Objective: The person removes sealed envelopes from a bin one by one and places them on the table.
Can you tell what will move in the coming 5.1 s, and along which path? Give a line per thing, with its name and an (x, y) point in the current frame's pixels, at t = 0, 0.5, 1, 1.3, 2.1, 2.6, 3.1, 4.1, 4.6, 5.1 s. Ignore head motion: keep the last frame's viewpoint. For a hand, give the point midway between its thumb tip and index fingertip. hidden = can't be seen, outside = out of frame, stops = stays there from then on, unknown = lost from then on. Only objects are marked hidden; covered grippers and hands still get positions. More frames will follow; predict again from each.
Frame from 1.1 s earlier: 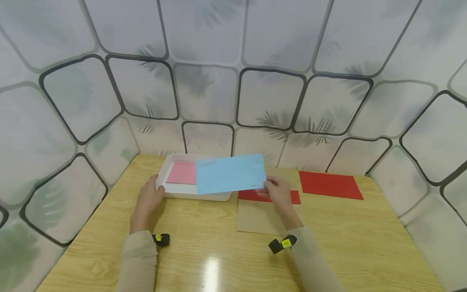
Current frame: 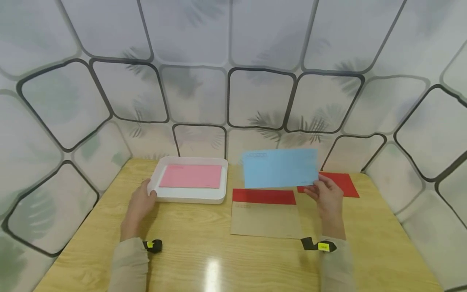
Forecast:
light blue envelope: (281, 169) (307, 166) (323, 170) (333, 180) (335, 191) (334, 190) (333, 193) stops
right hand: (313, 177) (339, 182) (354, 189) (362, 197) (368, 203) (366, 204) (366, 206) stops

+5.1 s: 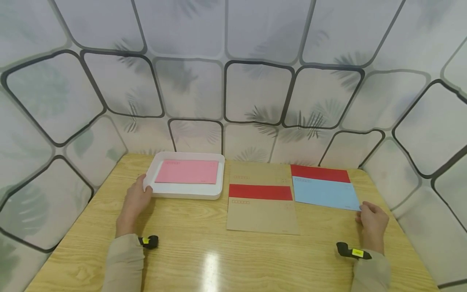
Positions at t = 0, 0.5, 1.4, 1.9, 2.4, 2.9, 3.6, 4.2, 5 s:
right hand: (362, 204) (360, 199) (312, 178) (259, 170) (216, 178) (201, 184) (199, 190) (198, 188) (206, 172)

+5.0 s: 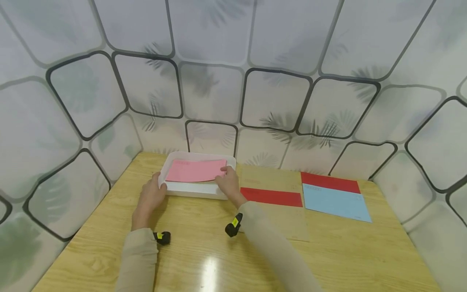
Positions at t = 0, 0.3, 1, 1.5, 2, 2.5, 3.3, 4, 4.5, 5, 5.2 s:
pink envelope: (196, 170) (194, 170) (194, 171) (194, 172) (194, 171) (198, 170) (212, 165) (241, 162) (260, 163) (285, 171) (291, 175)
right hand: (219, 173) (220, 170) (218, 174) (214, 177) (215, 176) (219, 172) (238, 171) (268, 173) (288, 176) (312, 186) (319, 189)

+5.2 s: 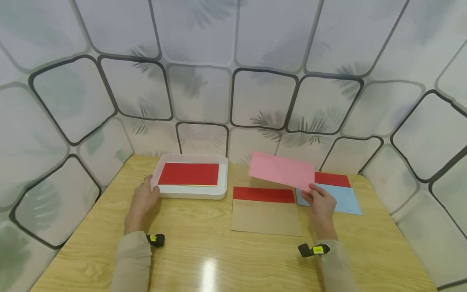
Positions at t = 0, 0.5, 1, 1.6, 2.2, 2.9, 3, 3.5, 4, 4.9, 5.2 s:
pink envelope: (282, 172) (301, 174) (323, 188) (331, 204) (330, 206) stops
right hand: (310, 185) (328, 189) (350, 204) (363, 217) (364, 215) (369, 215) (369, 215) (368, 215) (369, 215) (367, 213) (366, 212)

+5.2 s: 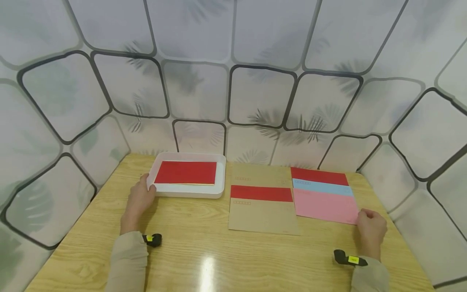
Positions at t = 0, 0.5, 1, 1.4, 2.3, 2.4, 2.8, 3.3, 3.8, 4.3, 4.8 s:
right hand: (364, 211) (363, 209) (362, 208) (363, 207) (359, 204) (358, 203) (352, 199) (334, 189) (297, 179) (257, 176) (229, 178)

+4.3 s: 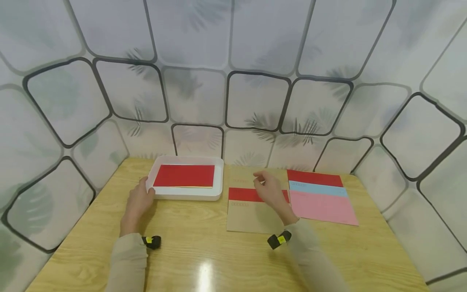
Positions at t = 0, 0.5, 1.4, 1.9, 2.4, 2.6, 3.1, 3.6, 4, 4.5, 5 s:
right hand: (254, 178) (227, 180) (194, 182) (189, 186) (187, 187) (188, 187) (203, 179) (208, 176) stops

